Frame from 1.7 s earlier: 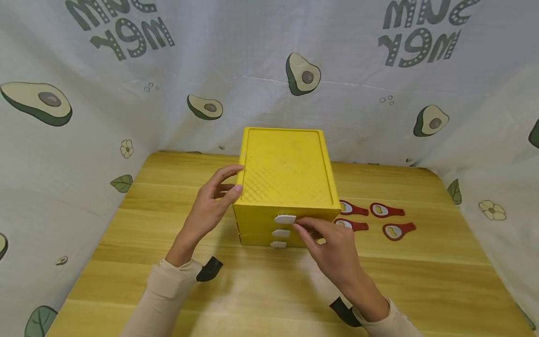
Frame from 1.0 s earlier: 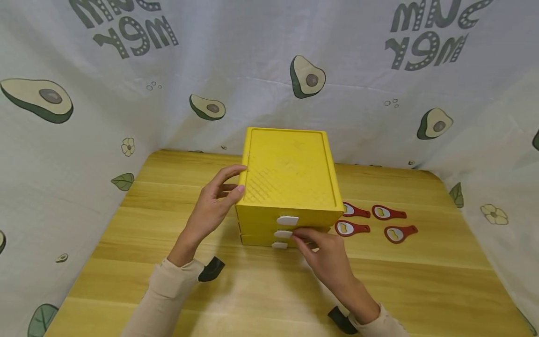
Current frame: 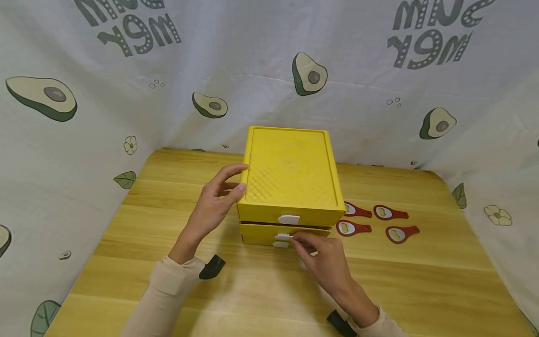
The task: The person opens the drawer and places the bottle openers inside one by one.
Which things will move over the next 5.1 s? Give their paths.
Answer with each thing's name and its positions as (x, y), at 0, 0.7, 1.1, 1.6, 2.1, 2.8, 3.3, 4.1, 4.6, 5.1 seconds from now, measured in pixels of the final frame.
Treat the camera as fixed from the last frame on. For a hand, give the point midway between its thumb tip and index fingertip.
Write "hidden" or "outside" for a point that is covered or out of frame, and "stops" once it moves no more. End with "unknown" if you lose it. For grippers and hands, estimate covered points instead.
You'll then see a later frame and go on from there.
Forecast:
yellow plastic drawer with white tab: (284, 233) (285, 239) (285, 244) (285, 248) (285, 256) stops
right hand: (302, 244) (301, 258) (301, 268) (301, 282) (302, 299) (300, 306) (321, 307) (374, 263) (393, 244) (404, 234)

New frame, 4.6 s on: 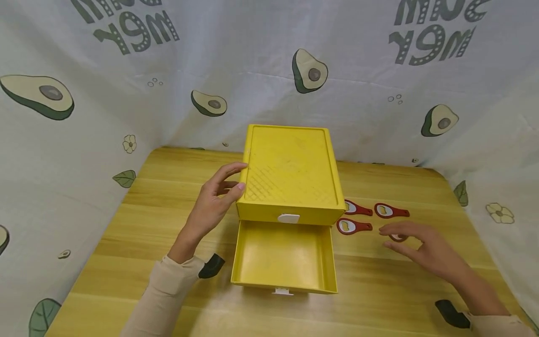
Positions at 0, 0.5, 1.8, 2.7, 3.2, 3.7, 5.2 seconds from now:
red bottle opener: (399, 235) (399, 235) (401, 235) (404, 238) (394, 236) (379, 235) (279, 256)
right hand: (395, 242) (406, 232) (404, 238) (404, 240) (394, 238) (379, 238) (282, 261)

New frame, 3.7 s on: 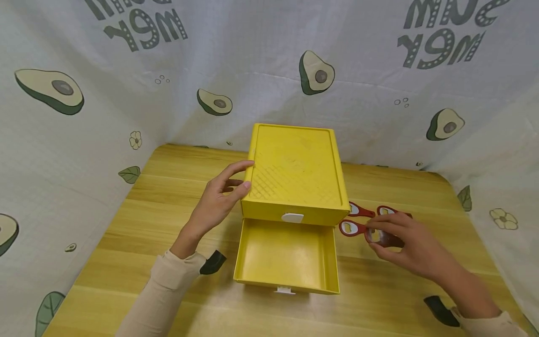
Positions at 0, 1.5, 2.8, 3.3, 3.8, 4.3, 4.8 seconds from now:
red bottle opener: (382, 238) (285, 256) (264, 262) stops
right hand: (382, 241) (285, 261) (286, 253) (315, 254) (336, 251) (354, 234) (365, 225)

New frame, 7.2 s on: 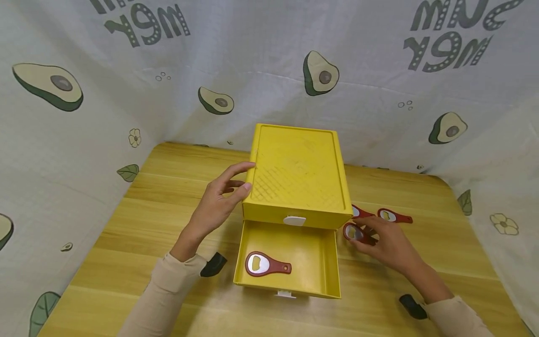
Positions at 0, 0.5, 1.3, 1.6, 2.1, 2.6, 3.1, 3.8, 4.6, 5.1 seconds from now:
red bottle opener: (359, 235) (360, 236) (357, 245) (351, 247) (329, 254) (313, 255) (309, 251) (302, 252) stops
right hand: (363, 235) (365, 237) (359, 245) (351, 247) (333, 253) (315, 256) (311, 252) (331, 271) (305, 316) (305, 309)

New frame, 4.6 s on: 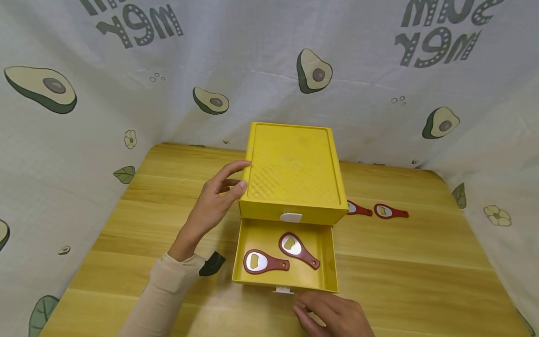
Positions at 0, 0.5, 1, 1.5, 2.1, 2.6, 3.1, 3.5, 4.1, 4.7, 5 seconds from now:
yellow plastic drawer with white tab: (286, 256) (285, 256) (286, 249) (286, 240) (285, 231) stops
right hand: (303, 311) (302, 304) (302, 289) (301, 262) (304, 239) (303, 234) (306, 239) (305, 244) (297, 245) stops

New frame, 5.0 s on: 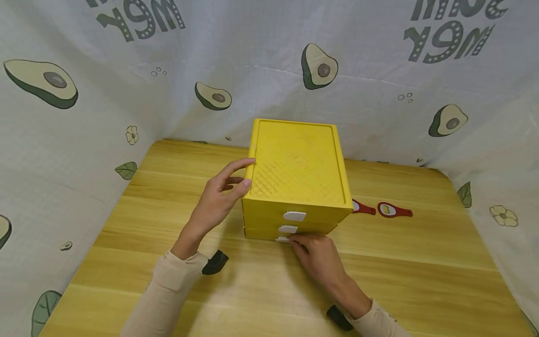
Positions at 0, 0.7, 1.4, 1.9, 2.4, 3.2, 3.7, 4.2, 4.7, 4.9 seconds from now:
yellow plastic drawer with white tab: (284, 238) (283, 240) (285, 249) (284, 257) (284, 266) (286, 274) stops
right hand: (300, 245) (299, 249) (300, 274) (300, 291) (298, 329) outside outside (313, 320) (349, 270) (355, 255)

